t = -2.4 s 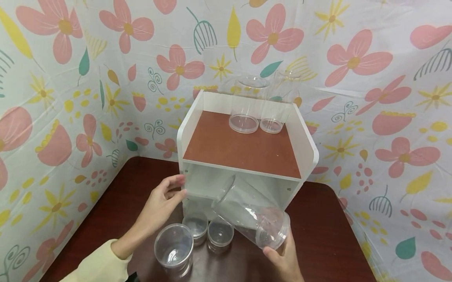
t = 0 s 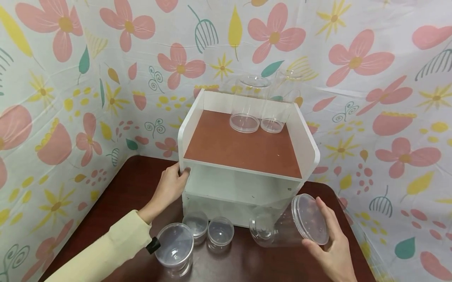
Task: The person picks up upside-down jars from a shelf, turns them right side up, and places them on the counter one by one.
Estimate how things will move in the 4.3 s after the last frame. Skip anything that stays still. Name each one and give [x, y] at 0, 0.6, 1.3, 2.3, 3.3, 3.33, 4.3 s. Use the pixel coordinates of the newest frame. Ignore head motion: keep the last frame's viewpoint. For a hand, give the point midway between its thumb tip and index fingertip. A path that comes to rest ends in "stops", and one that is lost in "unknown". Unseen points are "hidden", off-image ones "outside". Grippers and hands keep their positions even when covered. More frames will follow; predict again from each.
clear plastic jar with lid: [289, 223] [281, 229] [273, 233] [268, 237] stops
right hand: [316, 220] [300, 224] [287, 227] [281, 231] [279, 231] [279, 232] [334, 192]

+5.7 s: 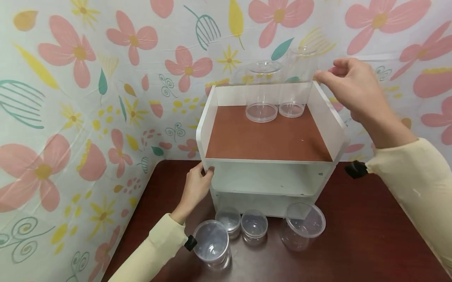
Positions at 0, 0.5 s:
right hand: [334, 67] [325, 56]

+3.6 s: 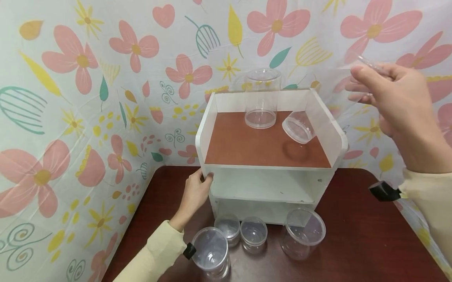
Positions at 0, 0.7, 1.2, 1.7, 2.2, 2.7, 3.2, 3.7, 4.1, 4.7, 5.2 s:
tall narrow clear plastic jar: [331, 101] [332, 115] [332, 121] [332, 131] [335, 148] [334, 172] [333, 191] [328, 202] [323, 208] [317, 212] [314, 214]
left hand: [220, 174] [220, 174] [220, 174] [220, 173] [220, 173] [220, 173] [220, 172] [220, 173] [220, 172] [219, 170] [211, 182]
right hand: [363, 70] [370, 90] [368, 100] [370, 109] [377, 125] [381, 147] [378, 174] [371, 187] [365, 192] [355, 196] [351, 199]

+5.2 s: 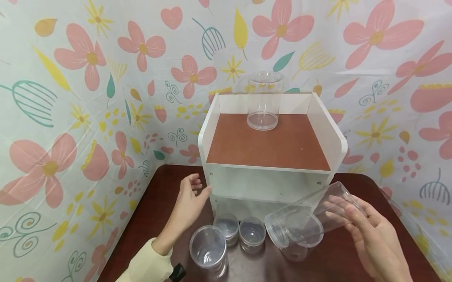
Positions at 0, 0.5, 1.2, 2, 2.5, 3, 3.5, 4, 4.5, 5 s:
tall narrow clear plastic jar: [313, 215] [308, 217] [301, 220] [293, 219] [285, 218] [277, 216] [270, 216] [259, 217] [252, 223] [253, 232]
left hand: [212, 181] [246, 206] [266, 225] [268, 229] [257, 221] [248, 215] [242, 210] [236, 206] [239, 207] [249, 215]
right hand: [350, 202] [348, 203] [340, 209] [334, 207] [342, 202] [341, 186] [330, 179] stops

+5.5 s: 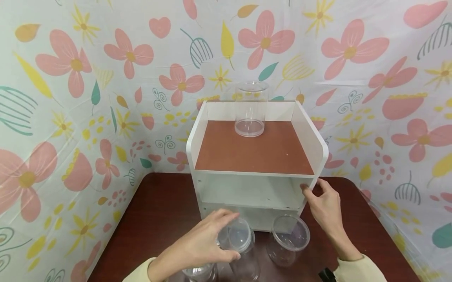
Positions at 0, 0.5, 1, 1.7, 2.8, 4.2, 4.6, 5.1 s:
tall narrow clear plastic jar: [240, 251] [240, 257] [240, 264] [241, 266] [238, 264] stops
left hand: [246, 234] [251, 246] [253, 256] [253, 257] [252, 238] [243, 105] [247, 98] [251, 92]

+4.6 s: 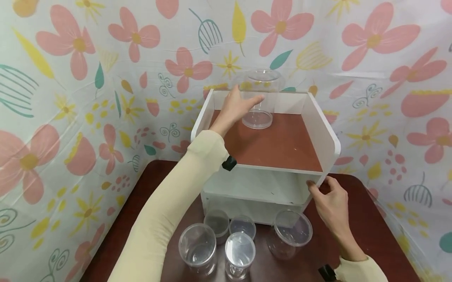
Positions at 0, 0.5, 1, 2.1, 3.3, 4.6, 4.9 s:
wide clear plastic jar: [260, 99] [260, 99] [260, 98] [257, 99] [245, 108] [250, 141] [255, 151]
left hand: [257, 88] [262, 82] [265, 80] [259, 80] [244, 90] [242, 121] [247, 131]
right hand: [319, 180] [319, 180] [319, 178] [319, 180] [323, 178] [326, 187] [321, 191]

